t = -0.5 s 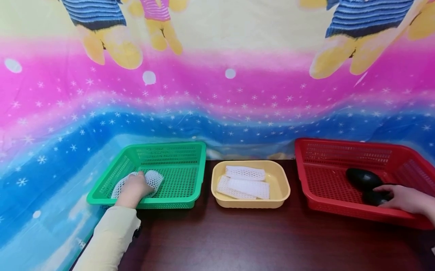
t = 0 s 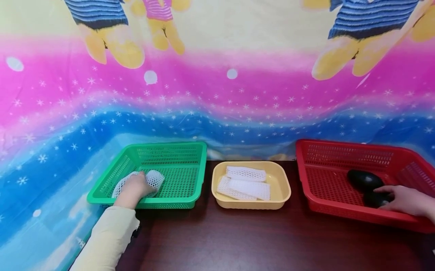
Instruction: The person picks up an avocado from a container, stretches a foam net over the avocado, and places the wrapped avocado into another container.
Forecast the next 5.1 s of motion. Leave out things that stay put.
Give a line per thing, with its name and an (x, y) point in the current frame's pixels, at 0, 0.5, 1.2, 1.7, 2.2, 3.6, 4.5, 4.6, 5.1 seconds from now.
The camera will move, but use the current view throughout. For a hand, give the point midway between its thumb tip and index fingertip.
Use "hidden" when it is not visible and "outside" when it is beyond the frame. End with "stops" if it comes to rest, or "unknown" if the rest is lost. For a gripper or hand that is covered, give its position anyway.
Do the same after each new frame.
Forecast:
dark avocado: hidden hidden (365, 180) (347, 180) (325, 192) (277, 233) (269, 243) stops
left hand: (150, 180) (151, 179) (160, 171) (166, 167) (175, 167) (222, 172) (242, 185) stops

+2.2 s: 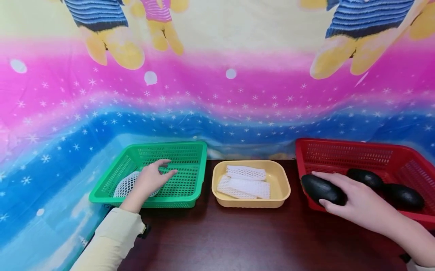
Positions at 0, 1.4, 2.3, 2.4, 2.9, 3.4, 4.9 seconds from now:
dark avocado: (324, 190) (276, 231) (268, 240) stops
white foam net sleeve: (249, 188) (249, 188) (249, 188) (249, 188) (250, 188) (251, 186) (250, 175)
left hand: (176, 166) (222, 171) (242, 184) (241, 185) (242, 187) (242, 185) (236, 174)
right hand: (318, 188) (272, 233) (263, 243) stops

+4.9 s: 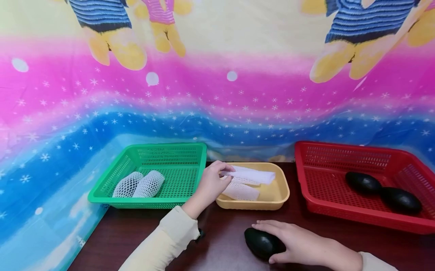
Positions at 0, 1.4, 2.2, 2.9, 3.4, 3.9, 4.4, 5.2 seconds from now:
white foam net sleeve: (249, 176) (238, 191) (243, 204) (243, 213) (239, 214) (239, 213) (240, 217) (240, 217)
left hand: (235, 175) (221, 190) (239, 204) (248, 211) (241, 208) (235, 206) (228, 206) (231, 207)
right hand: (261, 243) (267, 205) (264, 216) (261, 221) (261, 224) (263, 229) (265, 226) (264, 224)

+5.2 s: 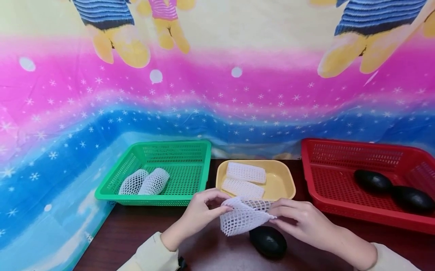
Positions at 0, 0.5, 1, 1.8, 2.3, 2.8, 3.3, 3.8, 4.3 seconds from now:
white foam net sleeve: (245, 216) (246, 212) (247, 210) (250, 206) (250, 223) (244, 214) (244, 211) (245, 217) (245, 218)
left hand: (236, 206) (244, 213) (238, 208) (233, 208) (244, 218) (231, 204) (223, 198) (234, 206) (248, 222)
right hand: (270, 223) (264, 225) (266, 219) (274, 224) (271, 230) (271, 228) (279, 231) (275, 225) (271, 224)

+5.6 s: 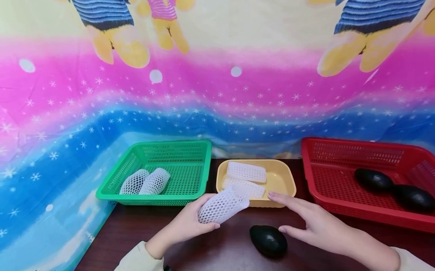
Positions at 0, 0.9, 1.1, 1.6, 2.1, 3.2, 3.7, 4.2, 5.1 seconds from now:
dark avocado: (268, 240) (268, 240) (268, 240) (268, 239) (270, 240) (273, 218) (268, 217) (264, 218) (254, 222)
white foam net sleeve: (224, 205) (223, 209) (224, 210) (224, 210) (225, 212) (227, 217) (228, 218) (230, 220) (232, 224)
left hand: (223, 211) (222, 214) (222, 214) (223, 216) (224, 218) (225, 221) (226, 222) (228, 224) (233, 224)
right hand: (275, 214) (268, 238) (266, 237) (266, 242) (268, 243) (275, 221) (271, 219) (267, 219) (258, 224)

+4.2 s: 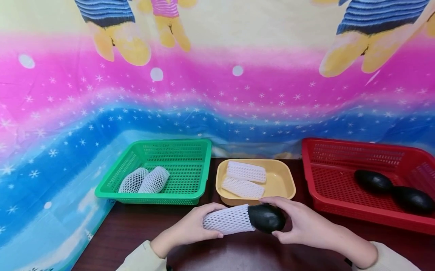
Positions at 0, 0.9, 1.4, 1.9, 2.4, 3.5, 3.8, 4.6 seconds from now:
dark avocado: (265, 218) (255, 222) (249, 225) (247, 222) (245, 222) (241, 214) (241, 211) (241, 216)
white foam net sleeve: (230, 220) (232, 223) (233, 225) (236, 223) (241, 223) (240, 215) (240, 212) (244, 217)
left hand: (228, 223) (233, 223) (237, 222) (241, 222) (247, 222) (239, 213) (239, 209) (244, 215)
right hand: (267, 219) (258, 224) (256, 224) (258, 223) (260, 223) (261, 214) (264, 210) (261, 216)

